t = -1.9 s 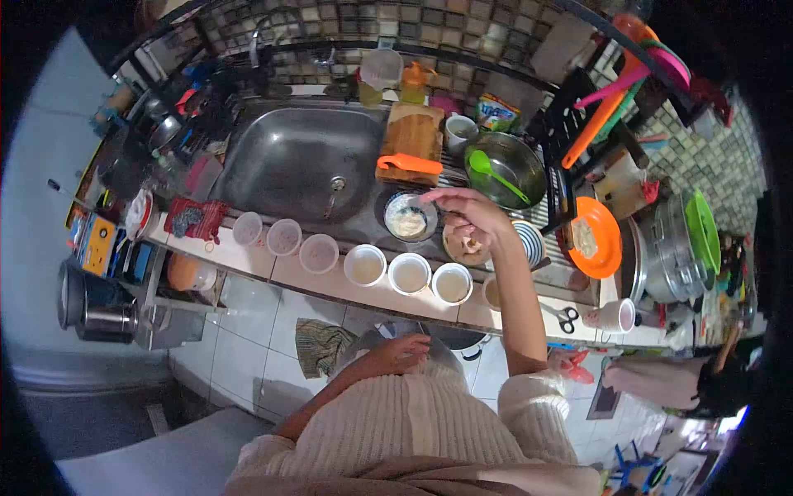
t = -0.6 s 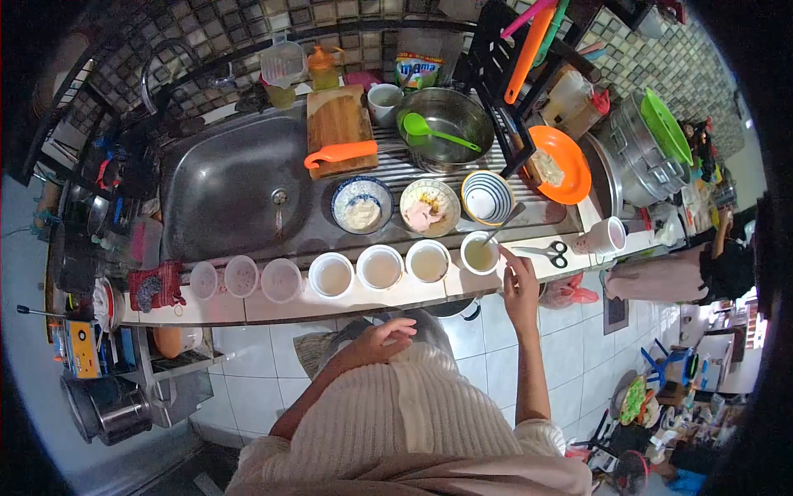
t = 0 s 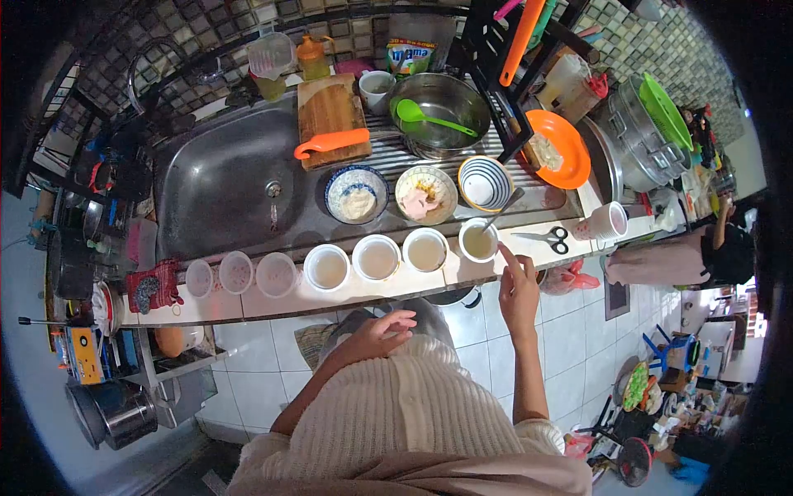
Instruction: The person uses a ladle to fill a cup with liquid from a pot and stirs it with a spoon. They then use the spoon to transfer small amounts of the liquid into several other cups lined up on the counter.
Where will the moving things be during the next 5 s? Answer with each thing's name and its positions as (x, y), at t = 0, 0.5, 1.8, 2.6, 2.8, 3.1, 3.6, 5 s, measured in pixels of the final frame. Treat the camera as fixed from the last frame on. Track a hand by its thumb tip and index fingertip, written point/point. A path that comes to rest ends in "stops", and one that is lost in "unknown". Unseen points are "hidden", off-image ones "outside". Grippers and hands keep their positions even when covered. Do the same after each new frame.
right hand: (510, 274)/(504, 246) (505, 285)/(499, 258) (515, 258)/(501, 246) (507, 279)/(505, 248) (505, 281)/(503, 250) (501, 281)/(501, 252) (494, 287)/(502, 252) (494, 287)/(500, 250)

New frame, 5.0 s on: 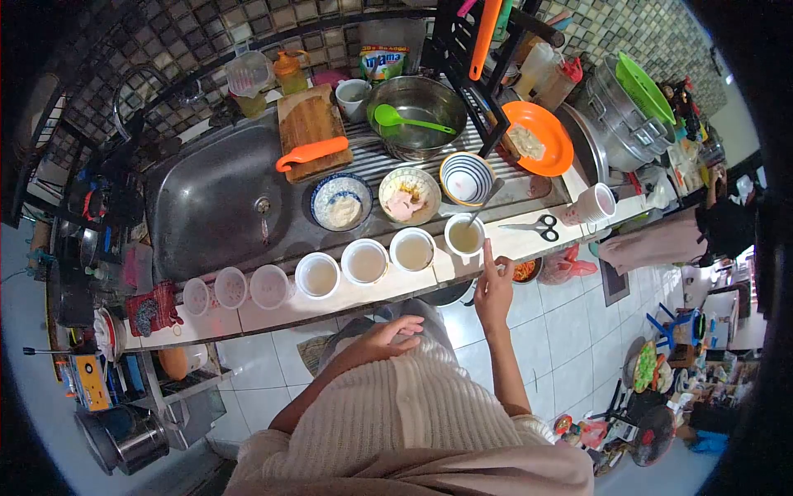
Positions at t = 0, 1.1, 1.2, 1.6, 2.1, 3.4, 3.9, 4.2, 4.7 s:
right hand: (486, 280)/(487, 242) (495, 274)/(503, 248) (499, 271)/(505, 248) (501, 261)/(509, 246) (505, 260)/(515, 245) (523, 225)/(546, 206) (484, 217)/(440, 191) (467, 220)/(427, 205) (555, 171)/(552, 172)

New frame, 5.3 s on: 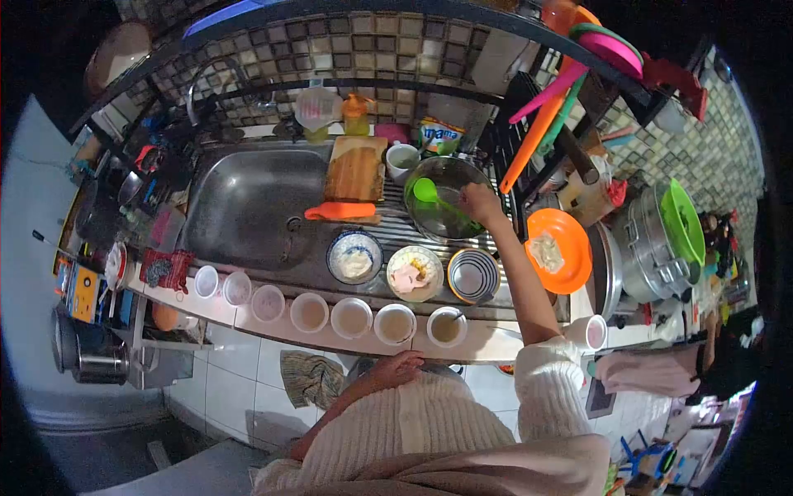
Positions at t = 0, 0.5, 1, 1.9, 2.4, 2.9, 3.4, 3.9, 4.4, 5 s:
green plastic ladle: (441, 201) (440, 199) (456, 186) (446, 204) stops
white plastic cup: (268, 304) (268, 304) (268, 304) (268, 304) (268, 304) (268, 304) (268, 304) (267, 304) (246, 328) (256, 307)
left hand: (419, 375)/(421, 355) (408, 372)/(409, 354) (388, 372)/(389, 354) (374, 383)/(377, 373) (421, 387)/(416, 380) (424, 400)/(427, 394) (275, 367)/(268, 352) (264, 325)/(254, 311) (235, 353)/(232, 342) (276, 335)/(254, 269)
right hand: (465, 202)/(467, 200) (460, 201)/(463, 195) (464, 193)/(467, 181) (507, 232)/(510, 230) (595, 345)/(602, 344) (502, 327)/(509, 315) (455, 354)/(456, 351) (277, 361)/(279, 356) (259, 348)/(264, 317) (440, 313)/(475, 298)

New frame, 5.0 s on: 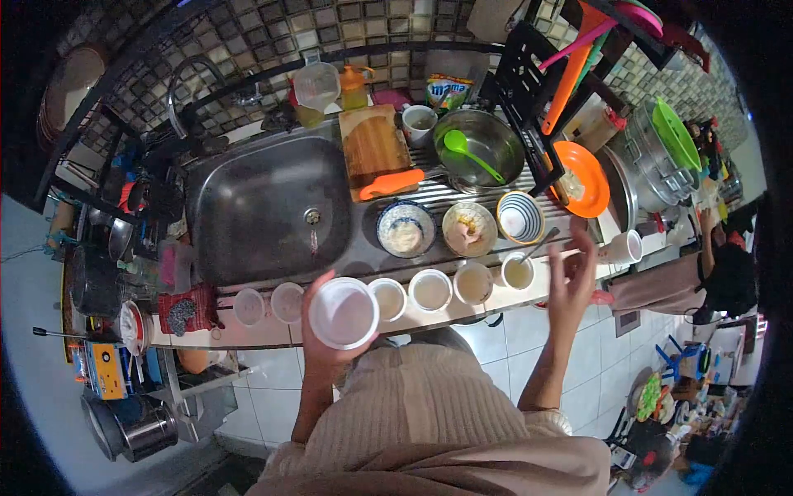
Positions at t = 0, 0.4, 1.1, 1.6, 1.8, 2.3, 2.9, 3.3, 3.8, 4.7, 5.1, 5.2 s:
metal spoon: (535, 250) (537, 257) (563, 272) (530, 221) (505, 217) (499, 221) (500, 221) (521, 208) (506, 267) (398, 218) (424, 216) (433, 209)
white plastic cup: (343, 314) (374, 303) (416, 320) (419, 321) (418, 323) (413, 325) (418, 320) (446, 295) (466, 274) (416, 255) (413, 253) (421, 244)
left hand: (377, 336)/(326, 272) (410, 323)/(352, 269) (455, 326)/(381, 291) (457, 326)/(390, 292) (457, 329)/(387, 294) (452, 330)/(380, 296) (456, 328)/(386, 292) (473, 311)/(429, 267) (489, 292)/(447, 242) (452, 262)/(395, 230) (450, 262)/(392, 229) (454, 253)/(401, 220)
right hand: (537, 257)/(560, 235) (543, 256)/(542, 253) (579, 286)/(581, 280) (572, 213)/(564, 212) (531, 210)/(527, 210) (523, 210)/(521, 213) (529, 203)/(523, 209) (567, 190)/(560, 189) (533, 285)/(531, 275) (500, 174)/(498, 161) (493, 157)/(493, 153) (491, 146)/(496, 144)

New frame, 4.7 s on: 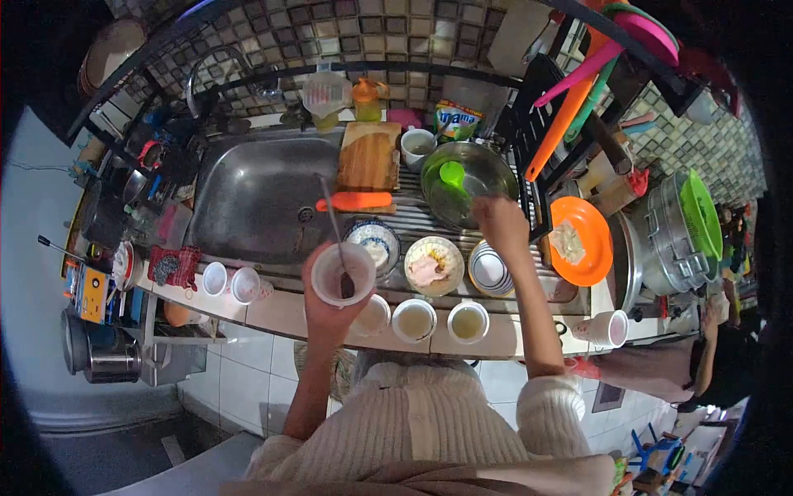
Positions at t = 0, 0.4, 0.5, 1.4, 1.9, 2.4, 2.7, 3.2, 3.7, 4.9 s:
green plastic ladle: (463, 187) (471, 178) (472, 176) (497, 186) (488, 187) (499, 184) (485, 199) (467, 188) stops
metal spoon: (336, 236) (361, 240) (374, 235) (450, 159) (477, 139) (441, 145) (396, 152) (370, 283) (265, 310) (196, 319)
white plastic cup: (343, 275) (340, 272) (351, 266) (441, 196) (453, 194) (426, 180) (381, 188) (360, 291) (291, 306) (230, 319)
left hand: (376, 292)/(327, 246) (371, 291)/(325, 244) (380, 284)/(335, 237) (462, 205)/(425, 177) (473, 206)/(439, 176) (450, 190)/(412, 161) (409, 204)/(366, 161) (382, 308)/(342, 256) (316, 327)/(280, 272) (250, 338)/(219, 291)
right hand: (477, 216)/(480, 202) (483, 197)/(485, 194) (482, 185)/(489, 184) (521, 180)/(516, 187) (509, 208)/(510, 200) (531, 224)/(530, 215) (496, 219)/(498, 207) (379, 274)/(374, 263) (283, 318)/(278, 310) (202, 303)/(190, 280)

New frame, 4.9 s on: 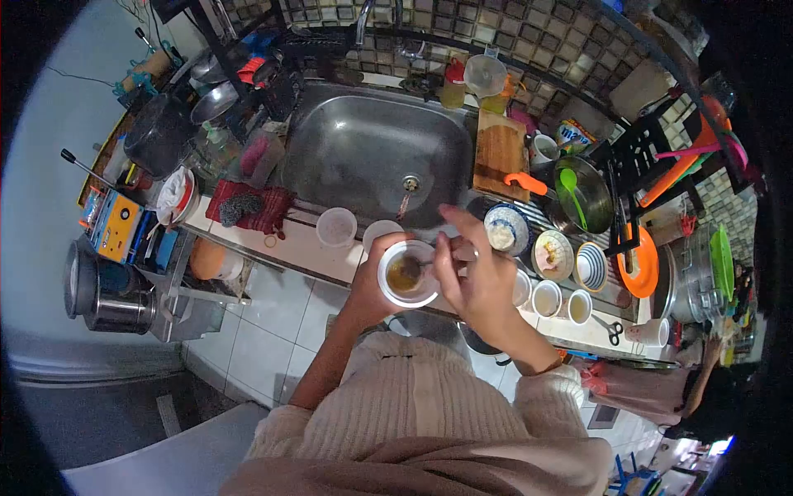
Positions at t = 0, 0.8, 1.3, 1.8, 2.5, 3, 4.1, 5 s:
metal spoon: (428, 264) (395, 262) (404, 268) (416, 274) (419, 288) (421, 281) (431, 280) (400, 272)
white plastic cup: (409, 274) (395, 273) (396, 271) (413, 280) (411, 285) (414, 283) (424, 283) (400, 267)
left hand: (429, 298)/(406, 238) (418, 297)/(394, 242) (420, 292)/(393, 235) (428, 306)/(416, 246) (425, 313)/(418, 252) (426, 309)/(420, 251) (437, 303)/(426, 250) (427, 293)/(403, 238)
right hand: (438, 246)/(446, 212) (401, 238)/(398, 213) (412, 260)/(409, 239) (423, 281)/(425, 269) (425, 299)/(428, 284) (440, 292)/(438, 281) (448, 298)/(451, 286) (418, 294)/(411, 278)

